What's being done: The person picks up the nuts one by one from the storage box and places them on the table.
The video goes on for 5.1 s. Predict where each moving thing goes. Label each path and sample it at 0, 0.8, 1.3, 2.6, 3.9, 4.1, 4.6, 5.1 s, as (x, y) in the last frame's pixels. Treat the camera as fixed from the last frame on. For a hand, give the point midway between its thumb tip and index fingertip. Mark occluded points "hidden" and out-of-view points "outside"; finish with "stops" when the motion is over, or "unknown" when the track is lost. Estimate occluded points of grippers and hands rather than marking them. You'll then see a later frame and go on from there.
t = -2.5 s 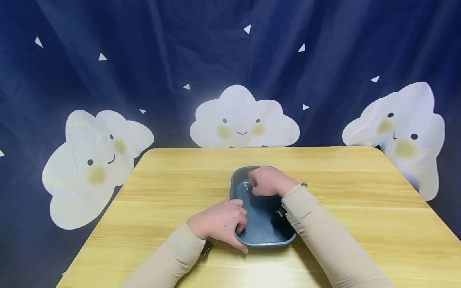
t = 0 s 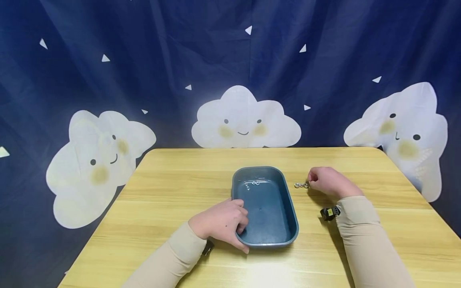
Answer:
right hand: (311, 184) (309, 186) (308, 184) (285, 181) (261, 183) (259, 184) (259, 186) (259, 187)

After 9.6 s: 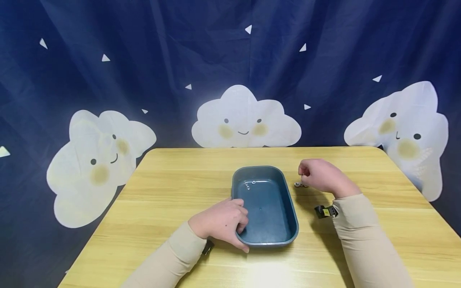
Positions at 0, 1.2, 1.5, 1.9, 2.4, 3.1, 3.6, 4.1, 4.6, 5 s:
small silver metal nut: (302, 178) (310, 188) (311, 189) hidden hidden hidden hidden hidden hidden hidden
right hand: (303, 178) (312, 190) (312, 191) (312, 190) (310, 188) (300, 180) (291, 180) (277, 180) (265, 180) (257, 181)

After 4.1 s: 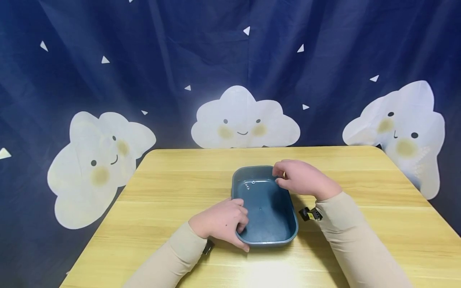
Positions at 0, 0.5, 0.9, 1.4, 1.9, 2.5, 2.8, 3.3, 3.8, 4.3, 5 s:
right hand: (276, 180) (264, 180) (256, 181) (252, 184) (252, 186) (257, 189) (258, 187) (256, 189) (256, 189) (259, 184) (284, 178)

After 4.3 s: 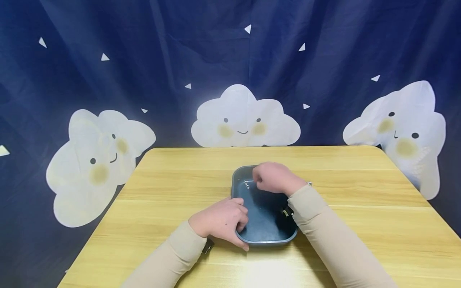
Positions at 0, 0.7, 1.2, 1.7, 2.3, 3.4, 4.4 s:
right hand: (259, 183) (284, 178) (300, 183) (306, 188) (306, 188) (293, 180) (264, 182)

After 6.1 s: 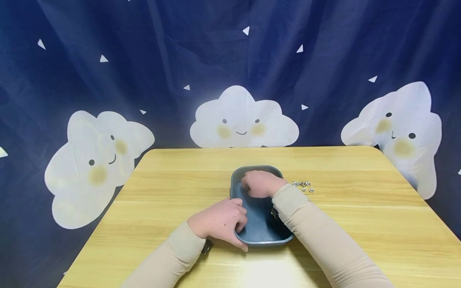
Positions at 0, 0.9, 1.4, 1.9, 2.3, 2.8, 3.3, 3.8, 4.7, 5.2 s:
small silver metal nut: hidden hidden (246, 191) hidden hidden hidden hidden hidden (298, 187) hidden
right hand: (246, 191) (250, 192) (249, 196) (249, 190) (254, 184) (269, 177) (282, 179) (292, 181) (301, 189) (299, 184)

